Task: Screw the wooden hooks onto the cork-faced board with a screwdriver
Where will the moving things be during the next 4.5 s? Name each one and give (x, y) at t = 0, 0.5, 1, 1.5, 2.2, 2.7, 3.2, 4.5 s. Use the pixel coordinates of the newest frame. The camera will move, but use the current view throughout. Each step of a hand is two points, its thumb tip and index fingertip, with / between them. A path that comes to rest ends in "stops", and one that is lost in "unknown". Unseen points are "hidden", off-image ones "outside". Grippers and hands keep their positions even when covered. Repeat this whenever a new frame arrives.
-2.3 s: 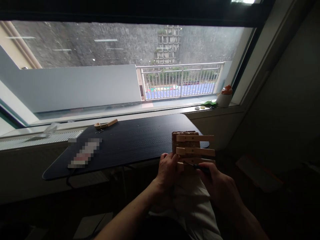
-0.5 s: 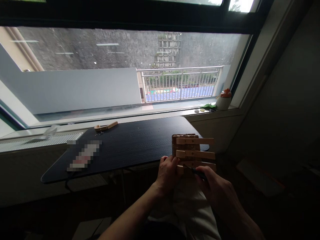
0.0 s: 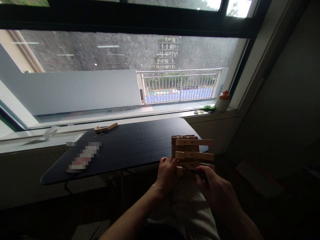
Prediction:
left hand: (178, 168)/(180, 165) (179, 169)/(180, 164) (180, 169)/(180, 164) (177, 168)/(180, 165) (182, 171)/(184, 164) (184, 172)/(188, 163) stops
right hand: (200, 175)/(197, 169) (199, 174)/(197, 169) (197, 178)/(192, 173) (198, 176)/(195, 170) (197, 177)/(194, 171) (200, 179)/(194, 178) (196, 180)/(192, 178) (198, 181)/(194, 176)

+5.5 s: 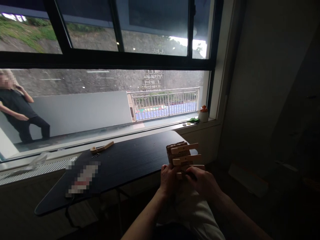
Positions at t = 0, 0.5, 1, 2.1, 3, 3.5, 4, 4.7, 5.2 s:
cork-faced board with wooden hooks: (181, 160) (179, 161) (180, 161) (180, 159) (179, 159) (180, 159) (179, 159) (180, 156) (167, 143)
black-handled screwdriver: (189, 174) (191, 173) (186, 174) (184, 170) (184, 170) (184, 170) (186, 171) (174, 147) (160, 132)
left hand: (181, 173)/(183, 165) (183, 176)/(183, 167) (182, 175)/(183, 166) (179, 172)/(182, 164) (179, 173)/(181, 164) (179, 173)/(182, 164) (179, 172)/(182, 164) (177, 158)/(177, 157) (164, 143)/(161, 142)
right hand: (188, 174)/(186, 172) (187, 174)/(186, 173) (185, 175)/(184, 173) (188, 173)/(186, 174) (190, 172)/(188, 174) (189, 173)/(186, 174) (188, 173)/(186, 172) (174, 152)/(174, 152) (159, 135)/(159, 134)

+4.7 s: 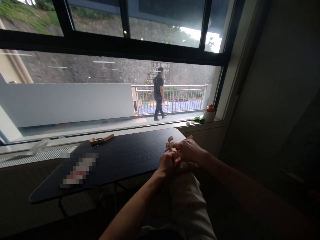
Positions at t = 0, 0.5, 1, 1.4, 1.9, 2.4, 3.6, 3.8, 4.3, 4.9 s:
cork-faced board with wooden hooks: (182, 158) (169, 142) (170, 138) stops
black-handled screwdriver: (177, 147) (163, 129) (170, 128) (172, 126) (169, 128) (168, 129) stops
left hand: (179, 160)/(178, 158) (165, 142)/(163, 141) (167, 141)/(166, 139) stops
right hand: (176, 153)/(176, 153) (161, 132)/(161, 132) (169, 122)/(171, 122) (170, 121)/(171, 121) (167, 124)/(167, 125) (166, 126)/(166, 127) (166, 129)/(166, 129) (166, 128)/(167, 129) (167, 129)/(168, 130) (168, 130)/(169, 130)

